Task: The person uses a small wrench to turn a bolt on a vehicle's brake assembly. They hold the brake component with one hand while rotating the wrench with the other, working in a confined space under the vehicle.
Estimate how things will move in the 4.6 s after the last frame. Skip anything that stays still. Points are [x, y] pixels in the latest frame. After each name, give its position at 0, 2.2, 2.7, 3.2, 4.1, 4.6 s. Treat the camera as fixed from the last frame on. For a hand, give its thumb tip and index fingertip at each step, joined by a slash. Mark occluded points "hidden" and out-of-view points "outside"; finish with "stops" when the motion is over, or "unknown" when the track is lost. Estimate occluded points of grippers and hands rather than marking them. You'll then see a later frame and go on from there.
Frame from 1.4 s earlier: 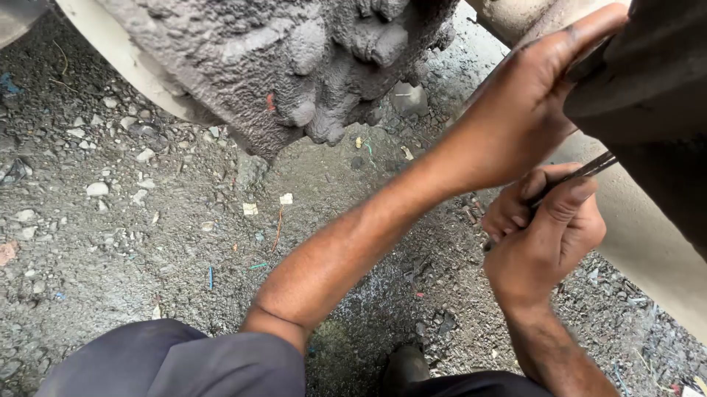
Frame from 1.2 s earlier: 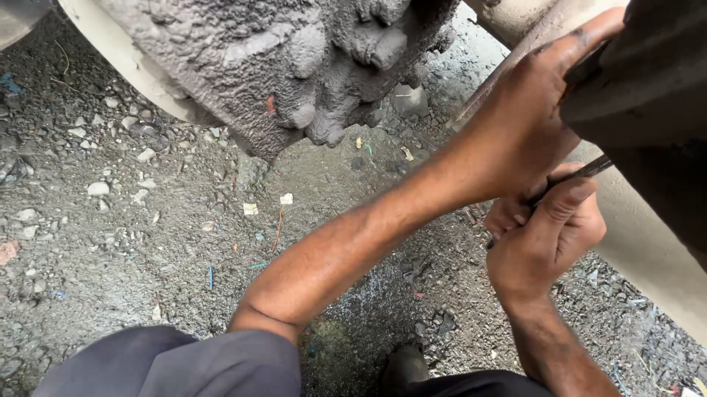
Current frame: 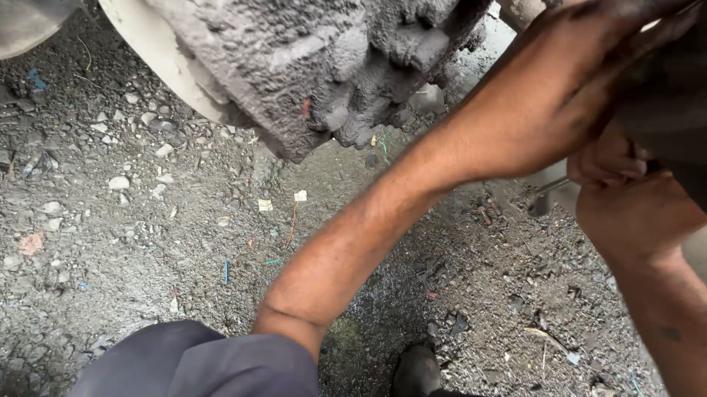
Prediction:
small metal ring wrench: [591, 173] hidden hidden [548, 171] [594, 172] [592, 181]

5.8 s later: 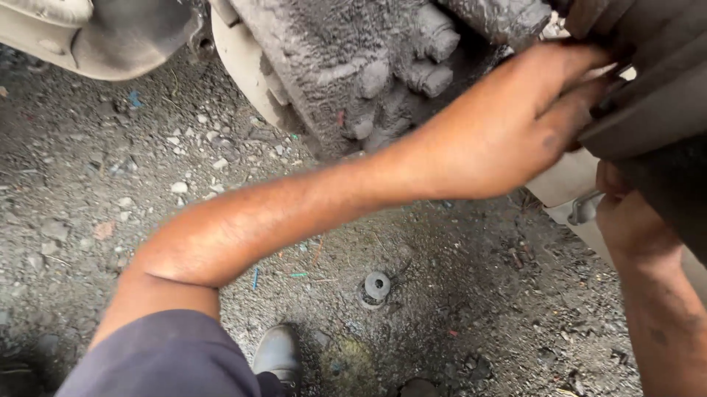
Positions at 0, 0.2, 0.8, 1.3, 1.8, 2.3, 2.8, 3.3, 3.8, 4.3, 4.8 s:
small metal ring wrench: [605, 192] [592, 198] [565, 228] [572, 228] [578, 224] [603, 194] [582, 195] [556, 218] [575, 215] [579, 227] [576, 230]
left hand: [592, 93]/[616, 71] [594, 99]/[626, 50] [590, 103]/[634, 48] [601, 99]/[636, 67] [599, 108]/[638, 51] [594, 142]/[624, 96] [609, 106]/[631, 75] [624, 110]/[643, 57] [615, 104]/[640, 72] [623, 89]/[651, 76] [629, 81]/[651, 81]
right hand: [654, 140]/[629, 173] [662, 165]/[626, 199] [678, 169]/[634, 212] [672, 161]/[627, 207] [667, 153]/[632, 217] [677, 127]/[647, 175] [655, 156]/[627, 197] [666, 159]/[619, 203] [673, 158]/[627, 203] [671, 165]/[629, 204] [671, 160]/[638, 215]

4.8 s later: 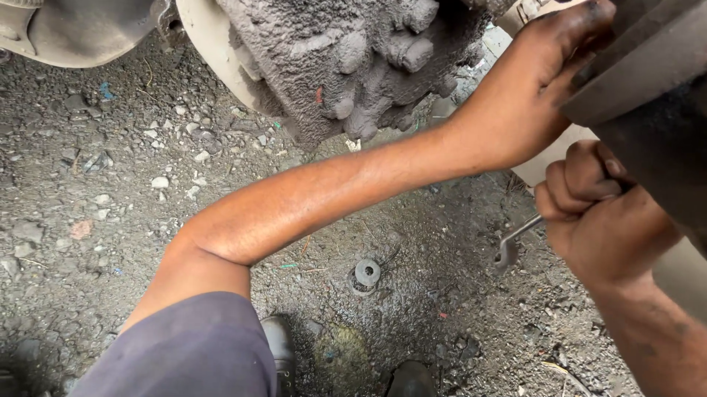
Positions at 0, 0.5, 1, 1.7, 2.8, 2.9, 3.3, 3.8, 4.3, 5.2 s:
small metal ring wrench: [561, 207] [590, 167] [561, 171] [539, 202] [568, 201] [568, 203] [596, 177] [573, 172] [558, 202] [564, 198]
left hand: [613, 51]/[636, 50] [562, 108]/[604, 47] [601, 79]/[622, 40] [620, 82]/[630, 27] [609, 54]/[638, 29] [613, 52]/[638, 37] [584, 88]/[630, 37] [586, 87]/[627, 38] [625, 71]/[641, 26] [623, 51]/[642, 31]
right hand: [656, 132]/[623, 190] [665, 112]/[642, 161] [629, 132]/[600, 170] [653, 134]/[603, 177] [678, 138]/[621, 180] [677, 139]/[619, 180] [663, 130]/[632, 180] [639, 133]/[622, 173] [685, 136]/[618, 187] [676, 136]/[617, 187]

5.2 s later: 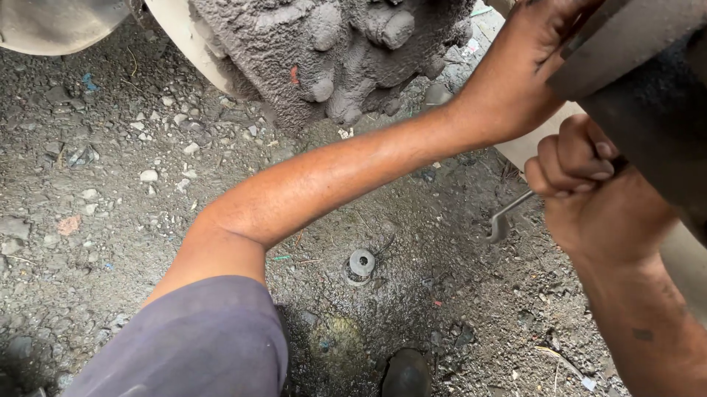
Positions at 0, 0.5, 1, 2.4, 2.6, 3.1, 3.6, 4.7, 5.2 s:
small metal ring wrench: [556, 183] [556, 184] [557, 183] [555, 186] [555, 188] [554, 188] [564, 187] [567, 175] [574, 162]
left hand: [613, 31]/[632, 10] [619, 30]/[617, 43] [607, 19]/[627, 34] [572, 70]/outside [572, 54]/outside [607, 63]/outside [632, 59]/[657, 0] [615, 20]/[633, 33] [633, 37]/[643, 41]
right hand: [668, 115]/[609, 170] [685, 115]/[613, 170] [696, 119]/[615, 173] [683, 111]/[613, 178] [689, 113]/[614, 180] [683, 107]/[600, 174] [687, 119]/[605, 170] [612, 155]/[546, 170] [598, 153]/[549, 167]

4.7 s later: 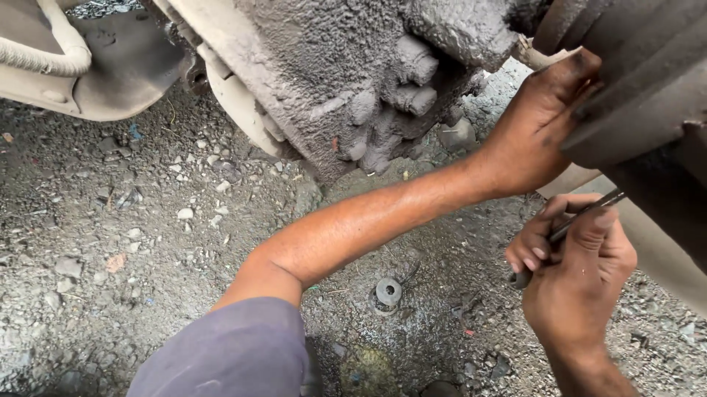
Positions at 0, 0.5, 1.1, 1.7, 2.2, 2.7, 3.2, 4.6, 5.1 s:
small metal ring wrench: [568, 228] [573, 215] [579, 214] [583, 214] [553, 215] [552, 205] [568, 218] [590, 193] [545, 225]
left hand: [600, 89]/[617, 98] [617, 104]/[627, 107] [599, 152]/[612, 94] [601, 119]/[625, 86] [600, 92]/[596, 90] [618, 99]/[616, 95] [593, 88]/[617, 75] [602, 126]/[622, 80] [610, 112]/[612, 82]
right hand: [606, 214]/[549, 221] [593, 212]/[552, 216] [607, 172]/[596, 131] [642, 175]/[603, 203] [628, 167]/[587, 216] [626, 164]/[583, 214] [642, 176]/[593, 222] [648, 159]/[602, 174] [616, 175]/[573, 224]

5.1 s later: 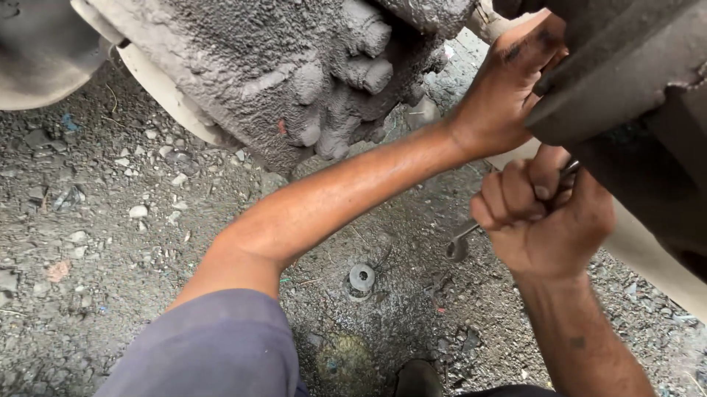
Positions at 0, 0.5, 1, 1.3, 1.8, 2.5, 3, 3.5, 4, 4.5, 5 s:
small metal ring wrench: [521, 201] [530, 194] [542, 191] [536, 189] [526, 187] [536, 197] [579, 169] [541, 202] [539, 199] [544, 201] [541, 194]
left hand: [583, 78]/[585, 45] [591, 80]/[602, 46] [596, 76]/[613, 37] [539, 120]/[578, 62] [578, 91]/[591, 60] [570, 67]/[592, 39] [473, 141]/[505, 76] [543, 112]/[560, 29] [578, 87]/[592, 42] [614, 75]/[612, 49] [615, 77]/[612, 53]
right hand: [591, 144]/[549, 197] [606, 141]/[564, 196] [624, 149]/[571, 176] [614, 128]/[576, 145] [609, 137]/[564, 192] [612, 137]/[561, 192] [609, 131]/[571, 173] [621, 144]/[571, 198] [620, 129]/[567, 194] [631, 135]/[573, 194] [629, 133]/[583, 190]

